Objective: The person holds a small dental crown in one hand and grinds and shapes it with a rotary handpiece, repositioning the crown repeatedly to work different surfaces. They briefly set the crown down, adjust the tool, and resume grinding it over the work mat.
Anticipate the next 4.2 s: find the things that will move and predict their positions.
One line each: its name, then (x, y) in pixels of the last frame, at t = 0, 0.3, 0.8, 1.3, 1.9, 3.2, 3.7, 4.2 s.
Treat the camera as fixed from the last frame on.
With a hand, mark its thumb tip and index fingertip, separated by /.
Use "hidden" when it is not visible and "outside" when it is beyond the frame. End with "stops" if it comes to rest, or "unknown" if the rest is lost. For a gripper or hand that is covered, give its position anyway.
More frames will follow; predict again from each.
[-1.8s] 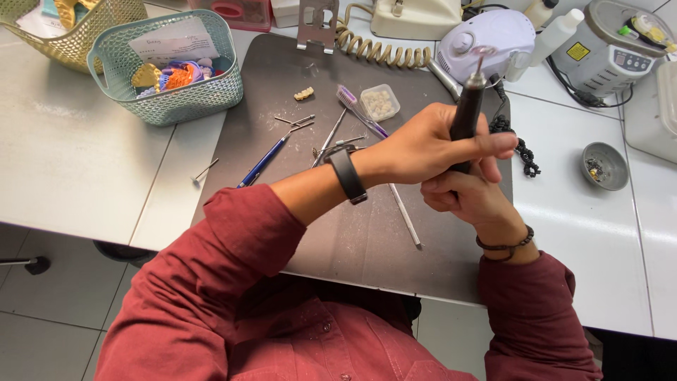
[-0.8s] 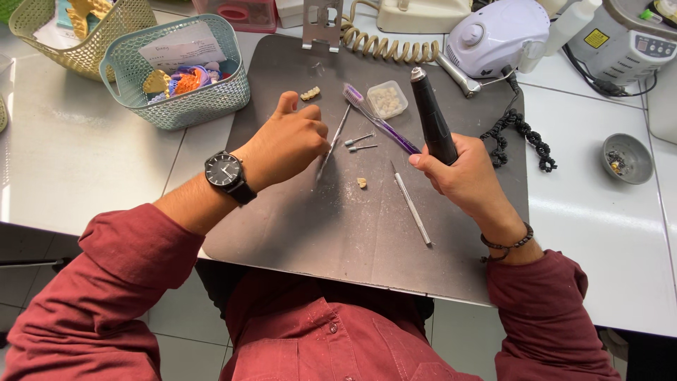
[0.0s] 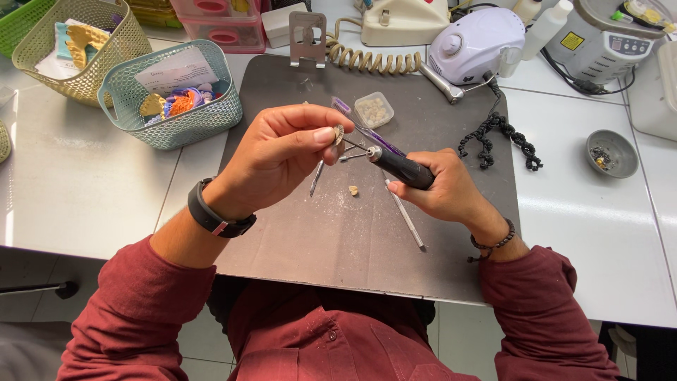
black rotary handpiece: (406, 169) (405, 170) (404, 168) (429, 146) (441, 128) (443, 61) (452, 146) (412, 182)
small dental crown: (353, 190) (353, 190) (353, 190) hidden hidden (364, 147) (371, 158) (376, 175)
beige grinding disc bit: (338, 135) (336, 135) (344, 143) (425, 98) (439, 76) hidden (431, 121) (388, 165)
left hand: (321, 134)/(344, 124) (320, 133)/(342, 124) (338, 141)/(354, 136) (437, 175)/(447, 147) (357, 195)/(356, 186) (360, 159)/(362, 147) (367, 170)/(372, 151) (369, 184)/(379, 167)
right hand: (392, 188)/(408, 186) (391, 188)/(406, 187) (392, 186)/(407, 186) (404, 176)/(408, 171) (412, 141)/(424, 139) (427, 72)/(440, 47) (422, 146)/(432, 128) (387, 188)/(388, 167)

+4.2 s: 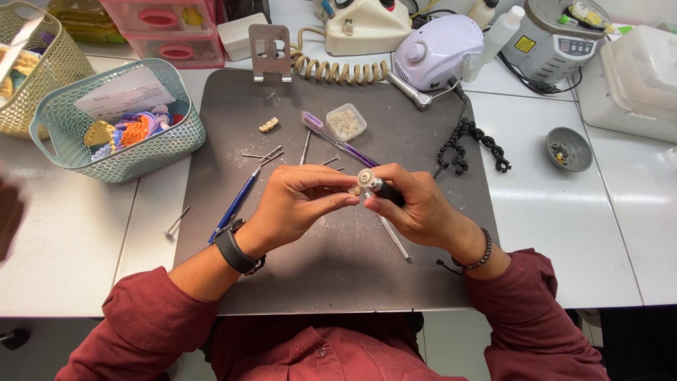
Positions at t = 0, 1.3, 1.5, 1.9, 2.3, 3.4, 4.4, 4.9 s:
black rotary handpiece: (391, 194) (407, 203) stops
small dental crown: (355, 192) (352, 233) (354, 228) stops
beige grinding disc bit: (366, 178) (355, 226) (359, 229) (361, 230) (360, 229) (360, 232) (367, 227) (362, 231)
left hand: (349, 199)/(357, 181) (345, 237)/(354, 225) (346, 233)/(354, 221) stops
right hand: (367, 202)/(366, 180) (348, 253)/(394, 219) stops

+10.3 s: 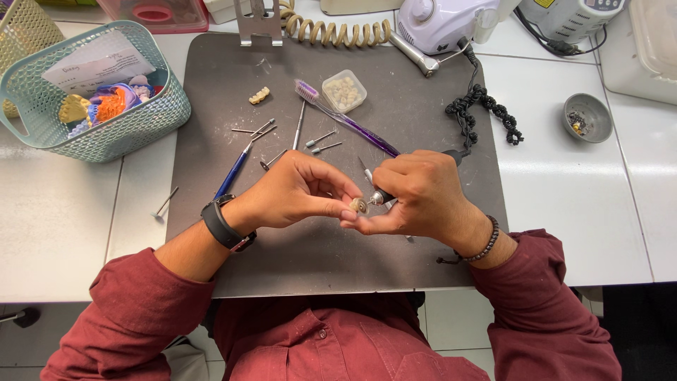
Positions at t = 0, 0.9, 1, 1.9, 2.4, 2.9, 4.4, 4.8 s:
black rotary handpiece: (407, 181) (409, 181) (412, 179) (405, 193) (414, 170) (414, 172) (398, 183) (390, 163)
small dental crown: (357, 204) (356, 197) (355, 190) (359, 175) (359, 183) (361, 185) (349, 168) (348, 166)
beige grinding disc bit: (361, 205) (365, 206) (378, 196) (394, 209) (374, 181) (365, 184) (375, 190) (363, 155)
left hand: (346, 211)/(356, 197) (346, 204)/(357, 190) (347, 199)/(358, 183) (346, 181)/(359, 166) (349, 187)/(362, 174) (349, 188)/(362, 175) (342, 176)/(354, 157) (339, 174)/(347, 157)
right hand: (347, 222)/(395, 194) (350, 220)/(399, 193) (356, 212)/(402, 187) (359, 188)/(369, 177) (353, 202)/(406, 180) (351, 202)/(404, 185) (364, 177)/(364, 161) (361, 171)/(369, 154)

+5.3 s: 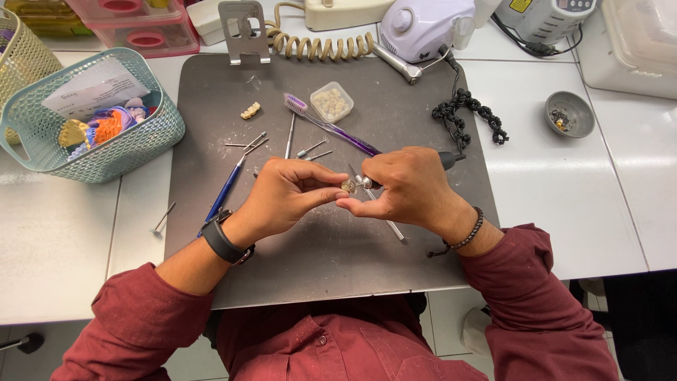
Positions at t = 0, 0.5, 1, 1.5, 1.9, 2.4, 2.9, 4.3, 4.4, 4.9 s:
black rotary handpiece: (404, 171) (408, 167) (404, 162) (377, 181) (375, 176) (379, 185) (394, 164) (373, 186) (374, 186) (384, 194)
small dental crown: (347, 186) (351, 181) (339, 173) (331, 169) (336, 163) (333, 173) (342, 179) stops
beige grinding disc bit: (351, 184) (360, 177) (371, 167) (348, 195) (345, 185) (359, 196) (349, 176) (350, 193) (350, 194) (369, 204)
left hand: (338, 192)/(345, 178) (340, 191)/(354, 174) (332, 179)/(346, 165) (324, 166)/(333, 157) (315, 158)/(317, 159) (333, 180)/(337, 166) (337, 189)/(338, 173) (329, 177)/(336, 139) (330, 174)/(337, 140) (335, 188)/(342, 167)
right hand: (341, 204)/(387, 186) (344, 201)/(394, 182) (351, 183)/(381, 167) (355, 177)/(338, 167) (347, 174)/(343, 166) (348, 180)/(340, 169) (338, 200)/(378, 177) (350, 188)/(338, 171) (345, 187)/(340, 170) (345, 188)/(347, 171)

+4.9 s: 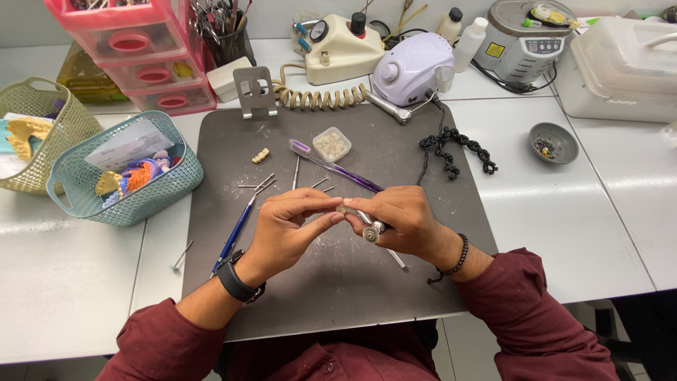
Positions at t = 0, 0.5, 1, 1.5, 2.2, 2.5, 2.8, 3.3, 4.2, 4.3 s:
black rotary handpiece: (384, 223) (384, 225) (380, 223) (381, 224) (376, 224) (378, 224) (384, 209) (402, 199) (401, 199) (407, 196)
beige grinding disc bit: (370, 234) (372, 237) (363, 233) (365, 232) (358, 232) (363, 232) (366, 211) (353, 213) (355, 215) (360, 212)
left hand: (338, 220)/(343, 200) (337, 216)/(343, 201) (330, 208)/(341, 203) (334, 214)/(339, 203) (332, 212)/(341, 199) (336, 218)/(340, 201) (339, 219)/(337, 203) (340, 226)/(342, 210) (335, 227)/(339, 212) (326, 219)/(328, 210)
right hand: (348, 220)/(348, 203) (350, 219)/(354, 211) (353, 217)/(346, 202) (350, 221)/(344, 204) (343, 218)/(341, 202) (343, 216)/(342, 202) (350, 224)/(362, 203) (338, 237)/(385, 213) stops

